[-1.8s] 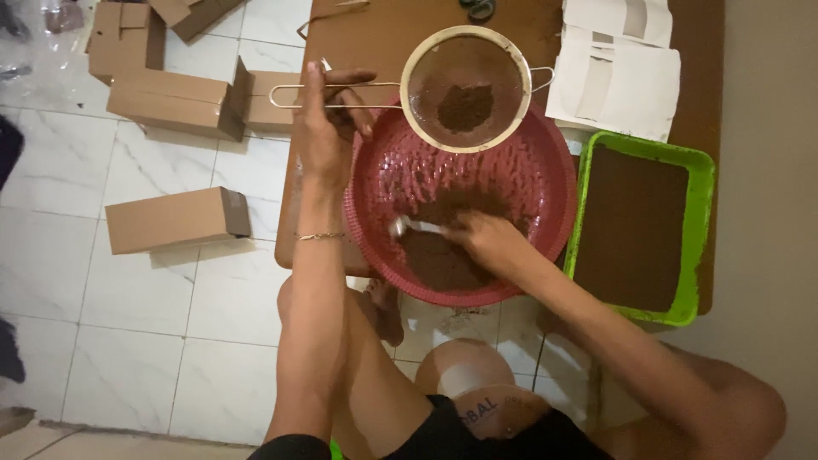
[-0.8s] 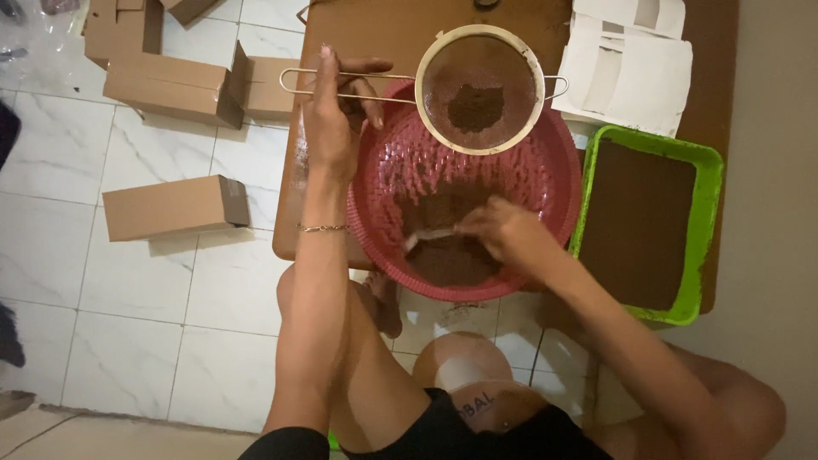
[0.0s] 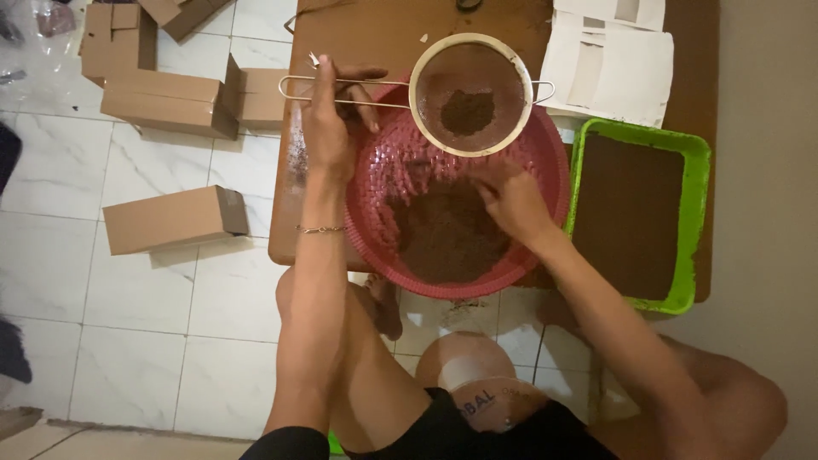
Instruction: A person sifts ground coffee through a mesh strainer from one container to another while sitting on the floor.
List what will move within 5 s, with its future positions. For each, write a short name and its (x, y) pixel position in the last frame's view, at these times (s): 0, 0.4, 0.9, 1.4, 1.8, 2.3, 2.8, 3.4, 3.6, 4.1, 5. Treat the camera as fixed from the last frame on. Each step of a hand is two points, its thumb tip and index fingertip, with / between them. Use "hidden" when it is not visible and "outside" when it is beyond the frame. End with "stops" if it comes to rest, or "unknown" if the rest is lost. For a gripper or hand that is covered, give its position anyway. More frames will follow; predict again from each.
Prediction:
mesh strainer with wire handle: (469, 95) (481, 93) (490, 99) (500, 92) (495, 90) (497, 90) (504, 95) (501, 89) (500, 77) (492, 83) (482, 86)
metal spoon: (463, 179) (453, 216) (430, 174) (418, 154) (469, 188) hidden hidden hidden hidden (497, 173) (477, 184)
left hand: (317, 60)/(382, 73) (339, 51)/(398, 66) (349, 50)/(407, 63) (350, 47)/(410, 58) (343, 46)/(406, 65) (341, 54)/(403, 64) (361, 55)/(415, 65) (357, 54)/(408, 65) (357, 57)/(410, 66) (345, 54)/(405, 65) (344, 51)/(400, 61)
right hand: (479, 186)/(465, 173) (494, 230)/(476, 214) (468, 184)/(446, 165) (449, 174)/(439, 184) (487, 210)/(482, 201) (497, 169)/(499, 170) (520, 168)/(528, 163) (546, 196)/(538, 187) (506, 130)/(503, 126) (533, 203)/(515, 191) (506, 213)/(511, 209)

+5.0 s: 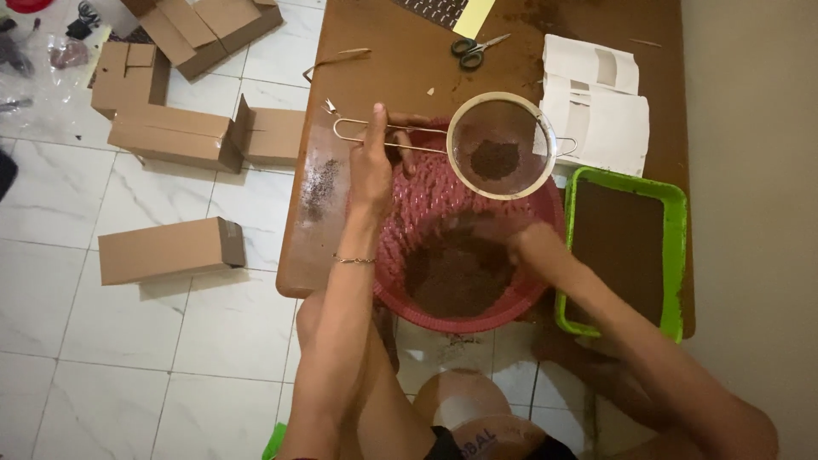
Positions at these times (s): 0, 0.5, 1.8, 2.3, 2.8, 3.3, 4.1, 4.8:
metal spoon: (483, 227) (474, 248) (543, 211) (543, 238) (544, 268) (544, 244) (543, 207) (551, 218)
right hand: (510, 256)/(515, 253) (496, 262)/(483, 257) (559, 247)/(557, 243) (535, 224)/(532, 218) (566, 301)/(566, 300) (534, 198)/(534, 198) (565, 235)/(563, 235) (582, 245)/(582, 249)

